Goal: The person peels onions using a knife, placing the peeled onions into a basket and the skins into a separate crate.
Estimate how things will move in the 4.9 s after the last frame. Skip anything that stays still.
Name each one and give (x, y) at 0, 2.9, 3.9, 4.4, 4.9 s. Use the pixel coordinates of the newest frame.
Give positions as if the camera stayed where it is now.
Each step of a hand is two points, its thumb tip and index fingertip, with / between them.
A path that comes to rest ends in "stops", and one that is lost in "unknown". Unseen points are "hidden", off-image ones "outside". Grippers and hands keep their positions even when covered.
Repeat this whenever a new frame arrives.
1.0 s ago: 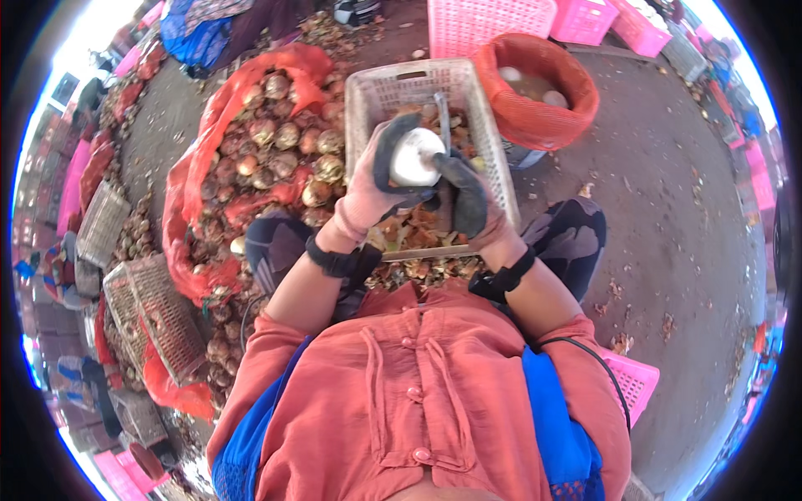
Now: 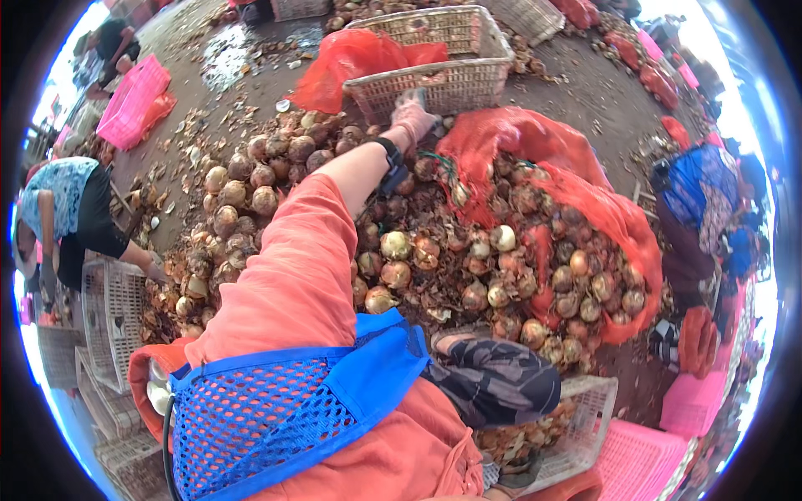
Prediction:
empty red mesh sack: (357, 65) hidden outside outside outside

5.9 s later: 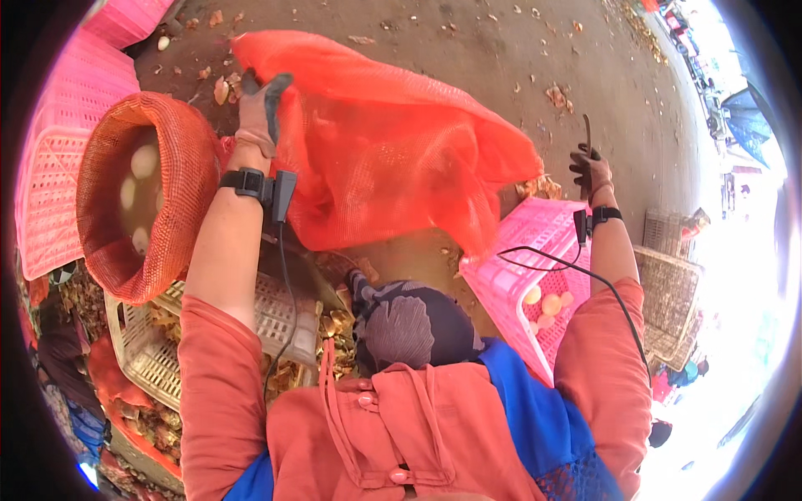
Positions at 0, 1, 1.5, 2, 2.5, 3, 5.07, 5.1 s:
curved peeling knife: (559, 187) (626, 322) hidden hidden hidden hidden (156, 418) (162, 410)
empty red mesh sack: (382, 150) (301, 255) stops
pink basket with peeled onions: (533, 282) (536, 273) (551, 285) (594, 285) (572, 194) (398, 149) (498, 298) (498, 298)
left hand: (281, 79)/(263, 68) (548, 239)/(540, 202) (513, 288)/(501, 266) (494, 218)/(493, 206) (329, 101)/(332, 64) (238, 162)/(240, 161) (172, 464)/(166, 454) (172, 458)/(168, 449)
right hand: (578, 156)/(580, 149) (599, 340)/(600, 344) (596, 343)/(590, 341) (660, 347)/(656, 339) (661, 237)/(656, 222) (532, 155)/(529, 152) (179, 428)/(184, 414) (190, 421)/(196, 408)

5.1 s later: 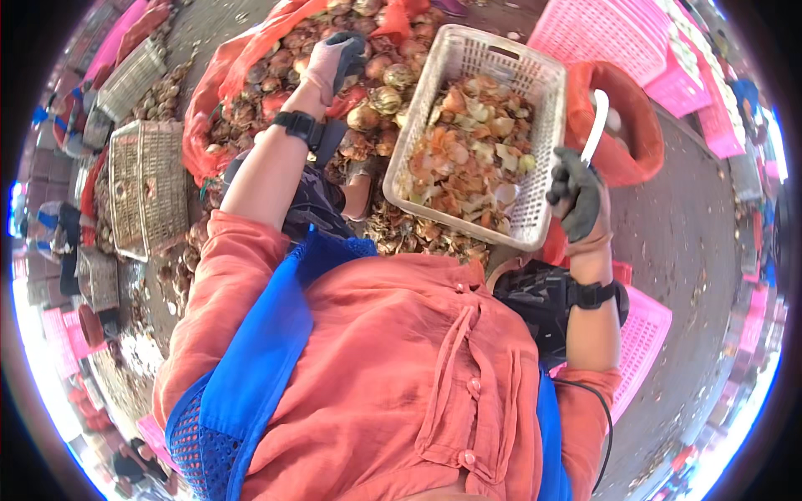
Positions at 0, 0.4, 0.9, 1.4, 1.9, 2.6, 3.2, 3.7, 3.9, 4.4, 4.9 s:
curved peeling knife: (594, 135) (538, 138) (523, 129) (526, 97) (503, 126) (504, 129) (497, 135) (489, 139) (492, 136) (493, 120) (542, 91)
large onion: hidden hidden (378, 82) (461, 39) (483, 70) (476, 74) (464, 90) (454, 97) (457, 93) (472, 119) (501, 101)
left hand: (362, 41)/(370, 42) (386, 96)/(372, 89) (374, 65)/(380, 70) (435, 14)/(464, 14) (486, 93)/(489, 35) (479, 102)/(483, 35) (473, 102)/(471, 62) (460, 108)/(465, 66) (461, 100)/(472, 67) (471, 118)/(482, 96) (487, 103)/(500, 84)
right hand: (575, 151)/(564, 155) (520, 160)/(514, 161) (511, 159)/(508, 157) (521, 133)/(513, 122) (515, 169)/(527, 146) (513, 165)/(527, 141) (505, 166)/(517, 144) (495, 171)/(509, 147) (492, 169)/(493, 160) (492, 154)/(499, 122) (536, 128)/(527, 124)

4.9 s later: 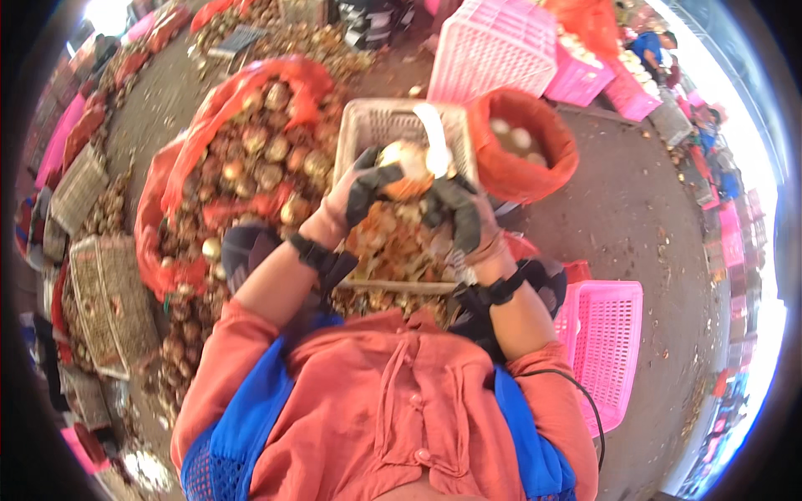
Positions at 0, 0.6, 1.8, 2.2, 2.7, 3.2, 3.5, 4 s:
curved peeling knife: (436, 148) (468, 158) (387, 187) (385, 180) (394, 193) (405, 202) (410, 195) (439, 154)
large onion: (403, 169) (369, 160) (379, 182) (382, 193) (384, 203) (369, 181) (386, 170) (396, 174)
left hand: (391, 176)/(399, 154) (357, 168)/(375, 139) (374, 182)/(377, 160) (384, 192)/(382, 175) (386, 213)/(387, 190) (354, 187)/(373, 157) (375, 182)/(386, 148) (394, 189)/(403, 163)
right hand: (439, 183)/(431, 182) (462, 180)/(461, 186) (409, 213)/(413, 174) (399, 220)/(412, 171) (406, 215)/(403, 191) (408, 218)/(407, 219) (419, 190)/(397, 200) (418, 182)/(412, 168)

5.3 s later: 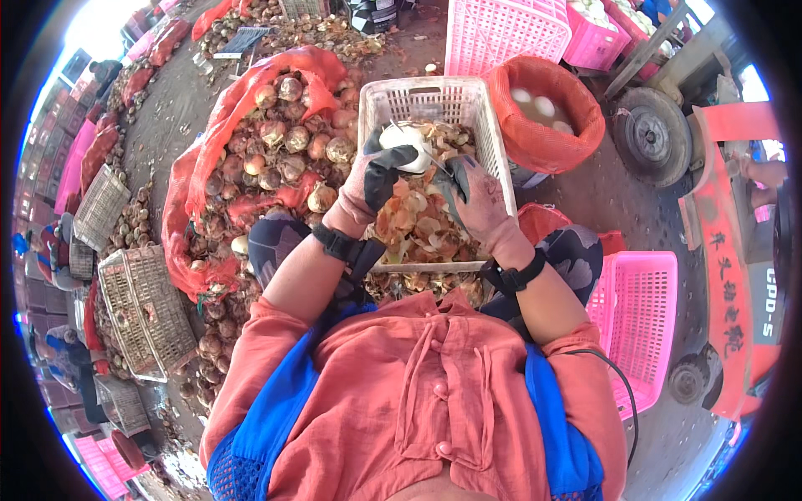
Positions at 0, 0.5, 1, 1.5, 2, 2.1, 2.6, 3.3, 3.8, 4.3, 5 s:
curved peeling knife: (429, 155) (427, 165) (429, 167) (440, 133) (422, 141) (411, 147) (408, 164) (458, 150) (421, 134) (436, 142) (461, 120)
large onion: (406, 148) (403, 165) (410, 165) (413, 149) (392, 142) (391, 147) (403, 168) (390, 161) (407, 171) (405, 162) (398, 149)
left hand: (407, 150)/(412, 128) (398, 164)/(411, 151) (411, 165)/(420, 149) (408, 162)/(420, 120) (381, 150)/(397, 119) (389, 150)/(398, 121) (411, 183)/(414, 143) (369, 162)/(401, 133) (392, 149)/(411, 145) (395, 145)/(406, 143) (406, 145)/(400, 126)
right hand: (448, 181)/(452, 165) (439, 195)/(447, 179) (444, 190)/(449, 170) (444, 178)/(434, 145) (437, 179)/(437, 135) (437, 181)/(440, 131) (442, 199)/(439, 143) (458, 171)/(452, 169) (410, 191)/(422, 148) (415, 185)/(430, 159) (431, 157)/(433, 140)

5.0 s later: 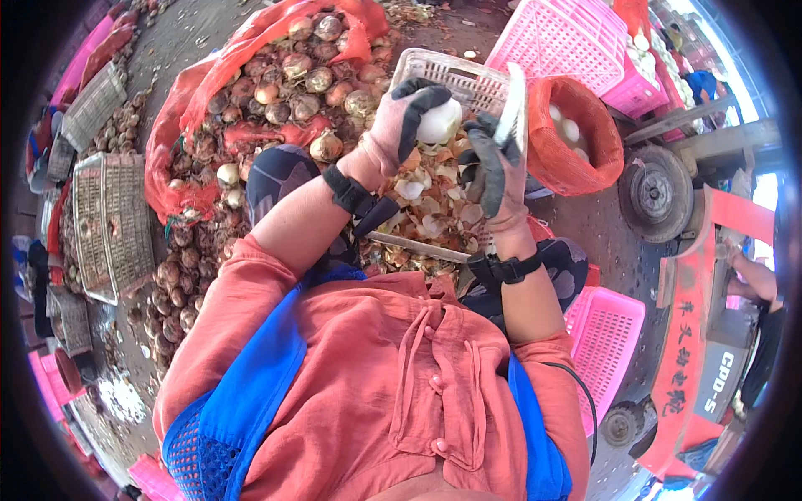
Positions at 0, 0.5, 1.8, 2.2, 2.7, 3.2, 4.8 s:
curved peeling knife: (510, 113) (479, 120) (517, 140) (475, 154) (457, 148) (440, 142) (499, 131)
left hand: (448, 117)/(447, 97) (468, 133)/(460, 113) (227, 77)/(245, 65) (238, 183)/(238, 182) (346, 159)/(343, 146) (303, 106)/(320, 109) (409, 109)/(446, 95)
right hand: (469, 138)/(474, 122) (452, 155)/(454, 135) (502, 158)/(491, 149) (470, 189)/(465, 184) (445, 183)/(441, 178) (429, 170)/(430, 166) (498, 158)/(493, 138)

